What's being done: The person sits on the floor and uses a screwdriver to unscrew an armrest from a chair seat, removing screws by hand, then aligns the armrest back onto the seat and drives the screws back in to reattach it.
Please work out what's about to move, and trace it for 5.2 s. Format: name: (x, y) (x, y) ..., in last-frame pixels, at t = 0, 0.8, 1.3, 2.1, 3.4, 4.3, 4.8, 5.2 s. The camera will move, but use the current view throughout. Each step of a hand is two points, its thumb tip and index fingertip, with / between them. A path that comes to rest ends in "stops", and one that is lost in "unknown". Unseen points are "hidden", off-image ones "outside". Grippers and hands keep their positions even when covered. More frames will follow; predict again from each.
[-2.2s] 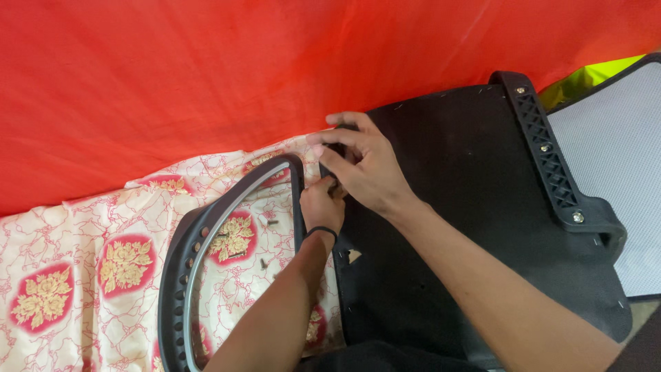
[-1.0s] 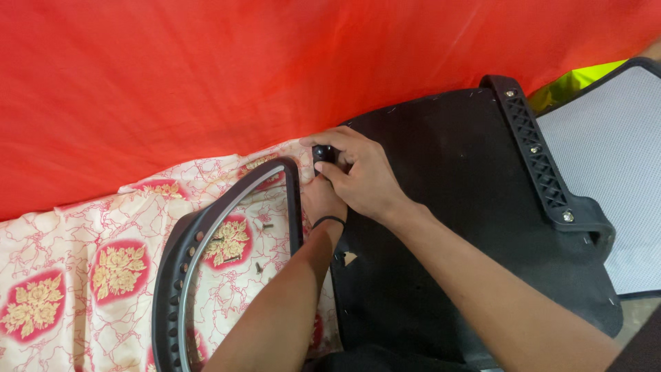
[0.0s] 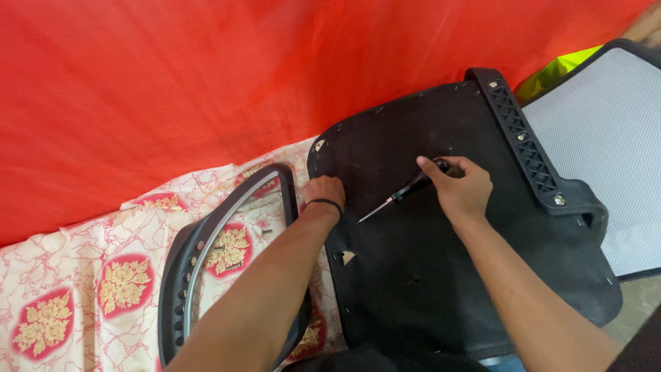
black-handled screwdriver: (405, 190) (407, 208) (408, 209) (390, 189) (328, 117) (309, 107) (304, 111) (303, 110)
left hand: (336, 191)/(334, 192) (333, 198)/(330, 197) (331, 185)/(326, 191) (268, 204)/(260, 203) (323, 144)/(320, 145) (318, 145)/(317, 145) stops
right hand: (422, 161)/(436, 167) (430, 188)/(441, 195) (432, 189)/(441, 196) (406, 163)/(419, 163) (326, 107)/(330, 79) (294, 101)/(291, 88) (295, 115)/(290, 95) (296, 106)/(312, 101)

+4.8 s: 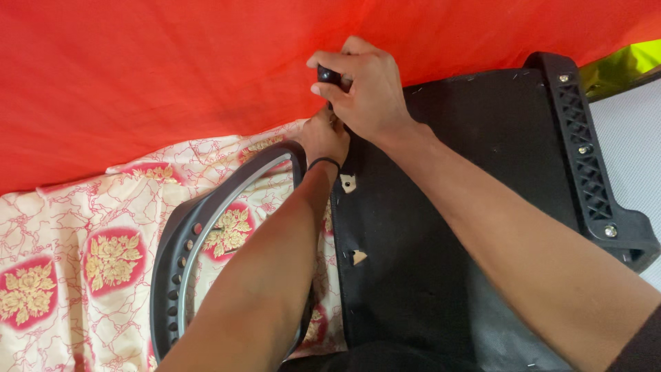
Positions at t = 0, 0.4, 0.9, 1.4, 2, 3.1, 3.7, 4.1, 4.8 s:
black-handled screwdriver: (329, 87) (329, 86) (328, 85) (328, 84) (332, 91) (340, 90) (338, 86) (342, 89) (344, 88)
left hand: (338, 118)/(335, 115) (334, 121)/(334, 114) (335, 116)/(335, 115) (336, 112)/(333, 118) (335, 123)/(333, 123) (335, 130)/(333, 116) (340, 113)/(337, 108) (341, 111)/(343, 103) (347, 113)/(337, 110)
right hand: (317, 90)/(315, 64) (318, 74)/(338, 69) (332, 98)/(324, 86) (311, 84)/(308, 57) (320, 90)/(326, 61) (345, 69)/(332, 56) (327, 57)/(329, 39) (335, 59)/(326, 45) (336, 60)/(335, 40)

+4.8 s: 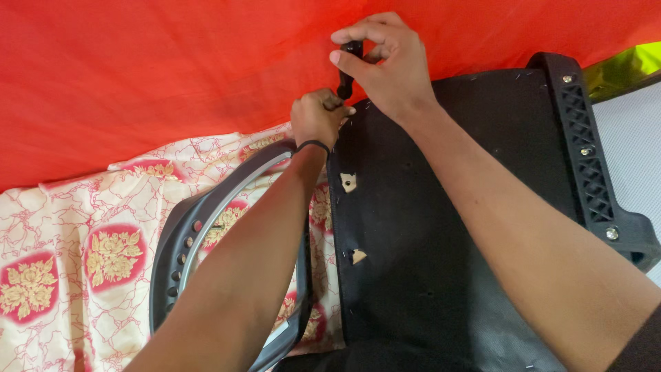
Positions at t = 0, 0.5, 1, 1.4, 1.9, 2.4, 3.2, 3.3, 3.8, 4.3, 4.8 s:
black-handled screwdriver: (346, 85) (346, 84) (345, 87) (343, 82) (346, 84) (347, 80) (347, 81) (345, 78) (346, 82) (344, 80) (333, 81)
left hand: (349, 110)/(338, 108) (348, 115)/(339, 111) (338, 126)/(336, 120) (338, 118)/(341, 107) (344, 114)/(336, 101) (348, 111)/(338, 108) stops
right hand: (337, 57)/(337, 37) (335, 55)/(339, 28) (339, 63)/(342, 44) (353, 45)/(338, 32) (338, 52)/(340, 33) (342, 49)/(345, 23) (339, 52)/(340, 26) (348, 53)/(346, 24) (344, 54)/(335, 37) (348, 47)/(332, 27) (328, 50)/(342, 27)

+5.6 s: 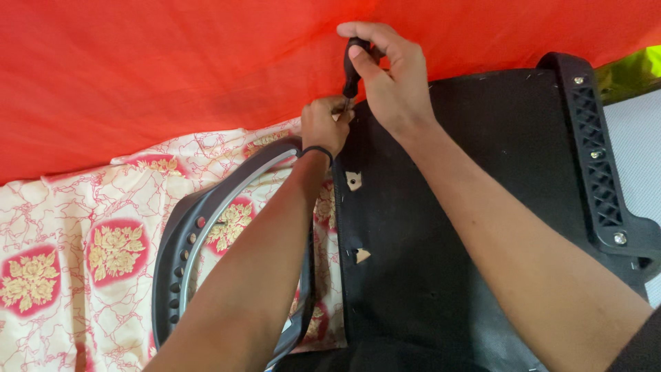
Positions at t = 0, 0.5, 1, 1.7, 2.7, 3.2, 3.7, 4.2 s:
left hand: (354, 112)/(346, 101) (344, 126)/(344, 110) (342, 121)/(342, 112) (347, 117)/(335, 115) (342, 107)/(345, 103) (343, 121)/(345, 106) (345, 105)/(345, 96) (342, 105)/(342, 96)
right hand: (353, 52)/(343, 30) (347, 53)/(334, 31) (339, 50)/(335, 31) (345, 62)/(343, 30) (332, 75)/(339, 28) (348, 55)/(340, 20) (346, 42)/(344, 23) (351, 37)/(349, 17)

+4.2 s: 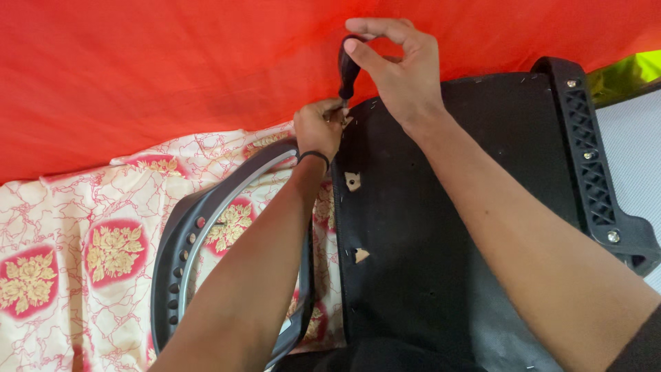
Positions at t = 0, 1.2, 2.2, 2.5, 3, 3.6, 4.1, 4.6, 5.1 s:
black-handled screwdriver: (347, 83) (346, 81) (437, 171) (433, 181) stops
left hand: (342, 111)/(342, 101) (346, 121)/(340, 116) (350, 123)/(340, 125) (352, 121)/(343, 119) (350, 123)/(342, 124) (352, 123)/(340, 118) (348, 118)/(337, 123) (348, 123)/(335, 111) (342, 120)/(339, 113)
right hand: (352, 44)/(350, 25) (348, 63)/(342, 22) (485, 135)/(474, 153) (477, 141)/(468, 154) (471, 142)/(465, 155) (470, 142)/(464, 155) stops

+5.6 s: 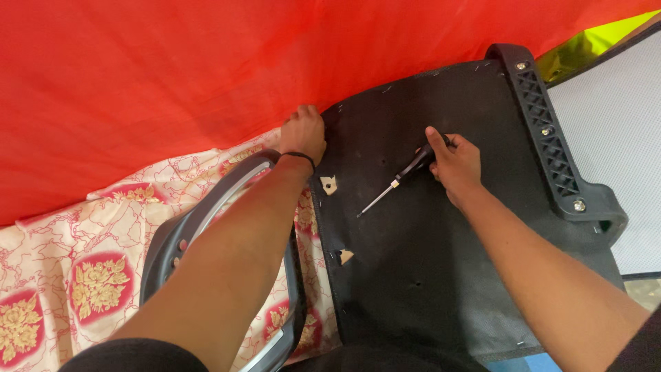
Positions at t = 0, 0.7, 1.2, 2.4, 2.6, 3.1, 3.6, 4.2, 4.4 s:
black-handled screwdriver: (404, 174) (403, 175) (405, 174) (434, 245) (436, 246) (456, 263) (456, 288) (423, 287) (410, 285)
black loop armrest with silver trim: (221, 265) (221, 265) (221, 265) (233, 286) (235, 288) (295, 276) (389, 311) (356, 278) (341, 261)
left hand: (316, 135)/(310, 117) (316, 133)/(309, 121) (311, 120)/(302, 122) (301, 235)/(283, 234) (301, 234)/(281, 233) (337, 206)/(313, 202) (390, 189)/(379, 196) (292, 160)/(344, 171) (325, 186)/(360, 199)
right hand: (429, 130)/(430, 143) (428, 130)/(430, 147) (430, 131)/(431, 146) (463, 188)/(453, 200) (466, 187)/(455, 200) (458, 189)/(452, 207) (426, 206)/(415, 217) (362, 243)/(366, 236) (351, 239)/(355, 229)

